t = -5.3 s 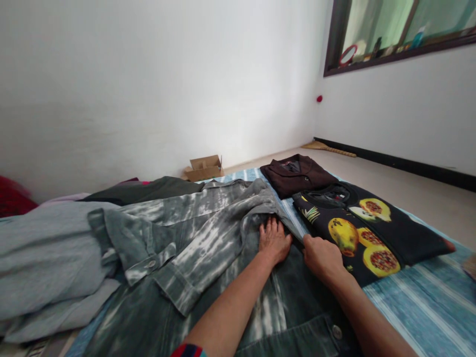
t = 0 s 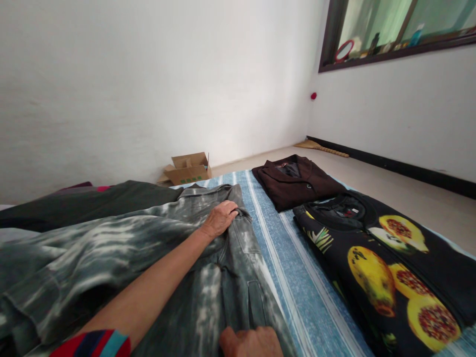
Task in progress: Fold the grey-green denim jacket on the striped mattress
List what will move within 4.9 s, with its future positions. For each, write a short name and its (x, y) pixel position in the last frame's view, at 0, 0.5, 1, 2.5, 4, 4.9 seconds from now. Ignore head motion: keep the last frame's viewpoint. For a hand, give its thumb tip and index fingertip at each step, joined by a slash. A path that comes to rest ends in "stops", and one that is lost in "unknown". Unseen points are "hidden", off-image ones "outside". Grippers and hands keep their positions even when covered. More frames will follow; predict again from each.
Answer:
grey-green denim jacket: (141, 260) (144, 258) (143, 258) (163, 301) (119, 287) (138, 279)
left hand: (237, 212)/(238, 213) (231, 220)/(237, 220) (235, 219)/(235, 219) (200, 225)/(197, 221) (244, 204)/(240, 198) (242, 197)/(239, 192)

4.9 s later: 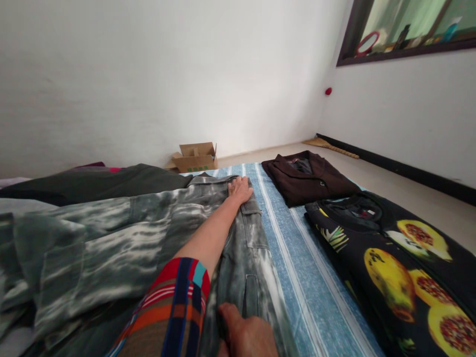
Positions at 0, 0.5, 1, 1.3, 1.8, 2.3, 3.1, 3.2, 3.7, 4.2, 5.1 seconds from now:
grey-green denim jacket: (149, 258) (153, 254) (148, 249) (140, 259) (134, 285) (152, 307) (152, 321) (152, 320) (155, 323) (155, 321) (146, 325)
left hand: (251, 188)/(248, 183) (248, 182)/(248, 181) (250, 184)/(253, 184) (253, 199)/(252, 200) (251, 223)/(249, 210) (230, 285)/(235, 265) outside outside outside outside outside

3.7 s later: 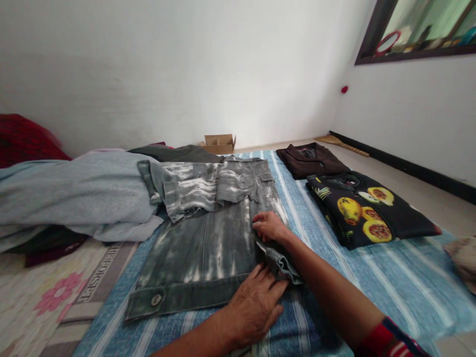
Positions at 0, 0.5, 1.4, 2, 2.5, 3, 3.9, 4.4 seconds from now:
left hand: (286, 310)/(292, 282) (279, 280)/(283, 274) (262, 279)/(273, 277) (262, 279)/(275, 277) (253, 289)/(272, 278) (266, 289)/(269, 285) (270, 306)/(275, 284) (269, 301)/(275, 284)
right hand: (256, 228)/(250, 224) (255, 228)/(250, 225) (255, 224)/(249, 223) (279, 209)/(275, 204) (261, 228)/(264, 213) (247, 218)/(253, 204) (252, 220)/(256, 208) (251, 241)/(255, 224)

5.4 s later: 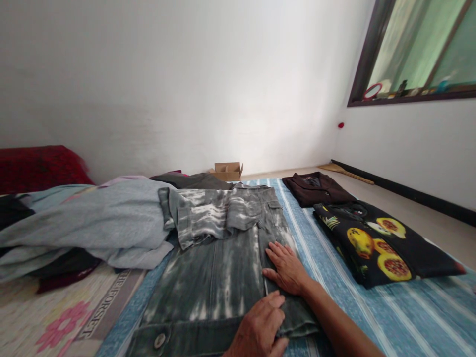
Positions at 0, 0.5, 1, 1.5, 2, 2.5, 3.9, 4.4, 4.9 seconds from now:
left hand: (275, 343)/(287, 324) (275, 341)/(287, 323) (290, 329)/(289, 309) (287, 317)/(291, 303) (286, 315)/(293, 295) (285, 317)/(293, 296) (284, 327)/(291, 302) (284, 315)/(295, 295) (287, 315)/(299, 293)

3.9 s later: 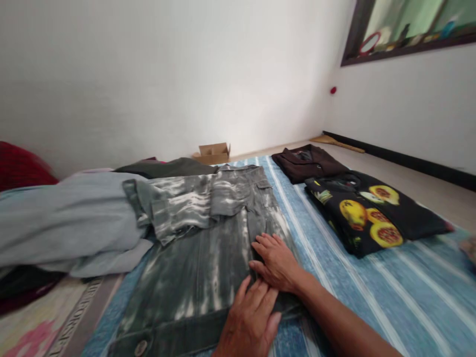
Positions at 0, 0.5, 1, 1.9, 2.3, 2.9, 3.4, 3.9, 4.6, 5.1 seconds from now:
left hand: (275, 313)/(282, 287) (275, 302)/(285, 281) (277, 302)/(289, 280) (276, 304)/(286, 278) (275, 303)/(287, 279) (276, 304)/(286, 279) (277, 305)/(286, 280) (277, 303)/(287, 278) (286, 320)/(299, 300) (292, 326)/(299, 304)
right hand: (251, 264)/(250, 249) (251, 254)/(256, 248) (253, 253)/(258, 248) (255, 253)/(258, 248) (254, 253)/(259, 248) (254, 253)/(258, 248) (254, 253)/(258, 248) (254, 253)/(258, 248) (256, 249)/(259, 250) (255, 255)/(258, 252)

